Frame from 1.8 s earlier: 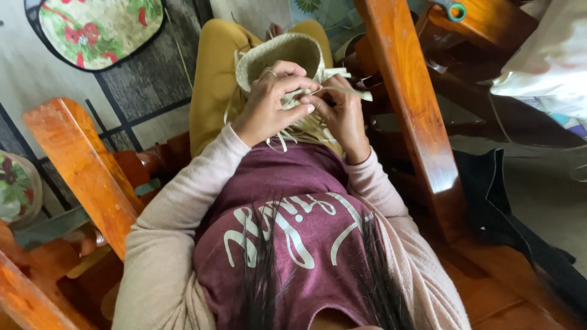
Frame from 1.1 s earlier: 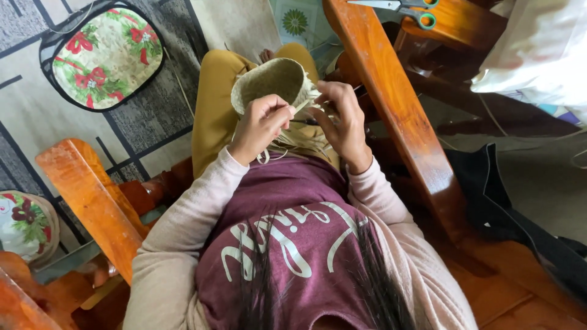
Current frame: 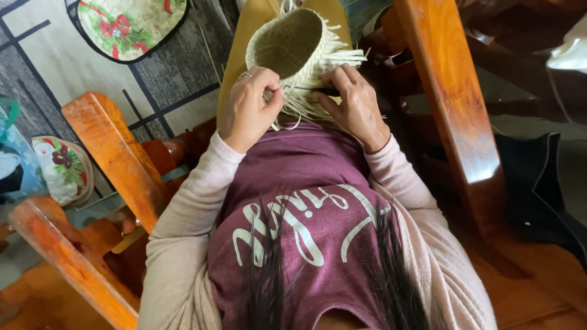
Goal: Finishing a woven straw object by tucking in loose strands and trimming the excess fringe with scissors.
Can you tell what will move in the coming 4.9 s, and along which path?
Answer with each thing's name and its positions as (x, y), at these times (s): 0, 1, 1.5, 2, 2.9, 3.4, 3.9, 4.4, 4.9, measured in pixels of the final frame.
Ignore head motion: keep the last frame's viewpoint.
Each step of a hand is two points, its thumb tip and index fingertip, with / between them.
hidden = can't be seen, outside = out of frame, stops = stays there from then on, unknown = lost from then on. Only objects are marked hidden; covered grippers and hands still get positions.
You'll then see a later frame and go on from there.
woven straw basket: (293, 57) (290, 53) (291, 46) (291, 36) (293, 41) (281, 47) (299, 55) (300, 59) (290, 55)
small dark-handled metal pick: (323, 91) (320, 77) (329, 69) (330, 86) (355, 70) (363, 75) (347, 90) (348, 82) hidden
left hand: (276, 89)/(274, 95) (283, 77)/(273, 85) (281, 70)/(279, 66) (283, 66)/(285, 68) (284, 78)/(273, 85) (283, 62)/(271, 68) (288, 77)/(286, 71) (293, 73)/(291, 50) (299, 70)/(299, 58)
right hand: (315, 93)/(326, 83) (316, 85)/(313, 73) (341, 73)/(330, 49) (311, 89)/(313, 78) (341, 73)/(351, 77) (345, 76)/(357, 84) (325, 95)/(338, 87) (334, 87)/(350, 67) (332, 88)/(318, 74)

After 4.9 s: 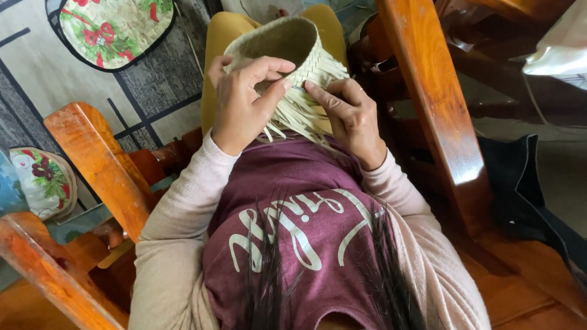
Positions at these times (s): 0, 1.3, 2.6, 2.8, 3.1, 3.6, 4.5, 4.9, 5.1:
woven straw basket: (284, 66) (278, 76) (273, 32) (282, 40) (305, 39) (307, 14) (266, 43) outside outside
small dark-handled metal pick: hidden (298, 96) outside outside hidden hidden hidden hidden hidden
left hand: (293, 80)/(293, 69) (286, 85)/(290, 70) (259, 48)/(263, 38) (287, 77)/(293, 74) (304, 78)/(315, 78) (303, 42)/(314, 37) (287, 78)/(279, 77) (266, 20)/(280, 16) (309, 62)/(322, 49)
right hand: (325, 97)/(311, 84) (325, 98)/(303, 91) outside outside outside outside outside outside outside

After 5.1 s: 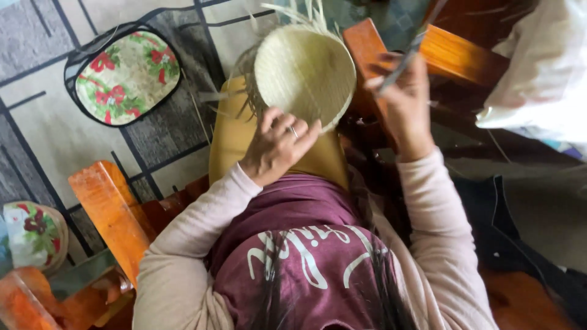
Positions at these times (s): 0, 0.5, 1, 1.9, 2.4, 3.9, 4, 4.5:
woven straw basket: (303, 78) (298, 114) outside (274, 47) (293, 68) (290, 87) (291, 88) (279, 87)
green and black handled scissors: (411, 50) (333, 121) (341, 77) (319, 125) (319, 133) (328, 141) (324, 140) (315, 134)
left hand: (306, 130)/(317, 122) (295, 117)/(296, 103) outside (282, 66)/(262, 27) (282, 82)/(258, 37) (281, 101)/(280, 74) (281, 100)/(280, 72) (266, 98)/(269, 77)
right hand: (368, 85)/(392, 61) (327, 116)/(356, 99) (314, 98)/(330, 69) (314, 161)/(349, 160) (319, 170)/(345, 158) (340, 175)/(359, 169) (341, 176)/(357, 167) (331, 166)/(348, 155)

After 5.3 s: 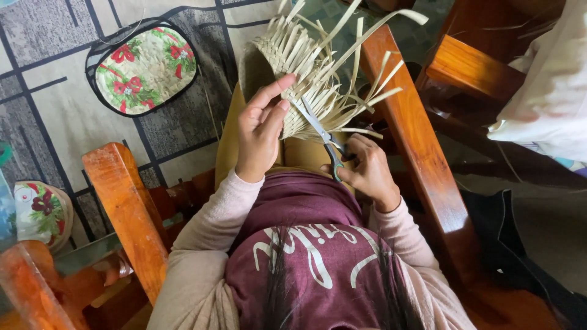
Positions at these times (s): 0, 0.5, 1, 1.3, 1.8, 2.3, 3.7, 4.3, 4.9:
woven straw basket: (283, 84) (291, 92) (289, 96) (292, 97) (289, 96) (290, 87) (297, 95) stops
green and black handled scissors: (326, 138) (328, 137) (330, 138) (330, 139) (327, 140) (340, 141) (334, 141) stops
left hand: (287, 103)/(288, 74) (292, 121)/(290, 75) (294, 132)/(289, 82) (303, 134)/(296, 86) (299, 132)/(292, 86) (281, 121)/(271, 71) (295, 137)/(294, 96) (300, 140)/(301, 97) (296, 137)/(285, 86)
right hand: (326, 171)/(347, 162) (327, 170)/(352, 159) (326, 172)/(353, 158) (326, 169)/(353, 152) (321, 167)/(356, 158) (343, 175)/(367, 163) (337, 168)/(365, 158) (343, 169)/(360, 159) (340, 170)/(357, 156)

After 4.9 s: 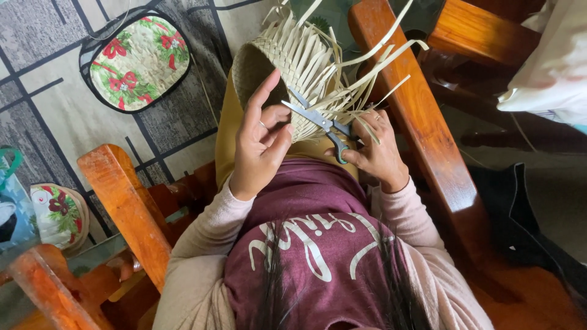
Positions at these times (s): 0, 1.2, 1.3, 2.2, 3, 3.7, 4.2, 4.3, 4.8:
woven straw basket: (280, 84) (273, 76) (274, 77) (272, 94) (267, 105) (266, 91) (274, 98) (275, 100) (273, 103)
left hand: (286, 127)/(268, 74) (273, 122)/(252, 76) (273, 123)/(254, 75) (286, 128)/(272, 83) (281, 122)/(263, 76) (272, 120)/(256, 81) (286, 133)/(269, 88) stops
right hand: (337, 157)/(355, 141) (347, 157)/(363, 144) (344, 157)/(364, 144) (335, 152)/(348, 142) (322, 162)/(340, 154) (333, 172)/(354, 150) (338, 162)/(352, 150) (341, 162)/(350, 152) (339, 158)/(356, 150)

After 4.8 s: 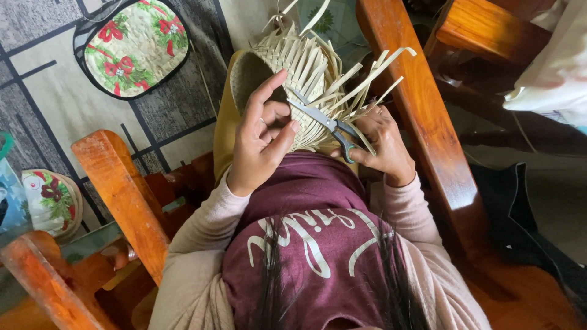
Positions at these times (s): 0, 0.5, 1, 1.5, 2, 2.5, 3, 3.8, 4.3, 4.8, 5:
woven straw basket: (279, 90) (272, 86) (279, 90) (279, 92) (285, 96) (281, 95) (273, 88) (290, 99) (288, 97) (289, 92) (290, 93)
green and black handled scissors: (331, 125) (342, 118) (332, 127) (330, 126) (328, 125) (326, 124) (346, 122) (331, 125) (331, 120) (347, 124) (344, 126)
left hand: (292, 124)/(277, 75) (275, 111)/(269, 69) (276, 100)/(272, 67) (277, 105)/(271, 70) (292, 112)/(287, 75) (292, 114)/(285, 76) (277, 107)/(269, 71) (293, 120)/(292, 82) (291, 116)/(285, 76) (291, 110)/(286, 69) (292, 112)/(287, 71)
right hand: (342, 151)/(361, 143) (338, 152)/(361, 139) (346, 155)/(360, 145) (339, 157)/(360, 141) (340, 153)/(351, 140) (335, 150)/(348, 139) (350, 159)/(373, 141) (342, 154)/(358, 144) (339, 144)/(356, 138) (353, 154)/(372, 141) (349, 160)/(369, 143)

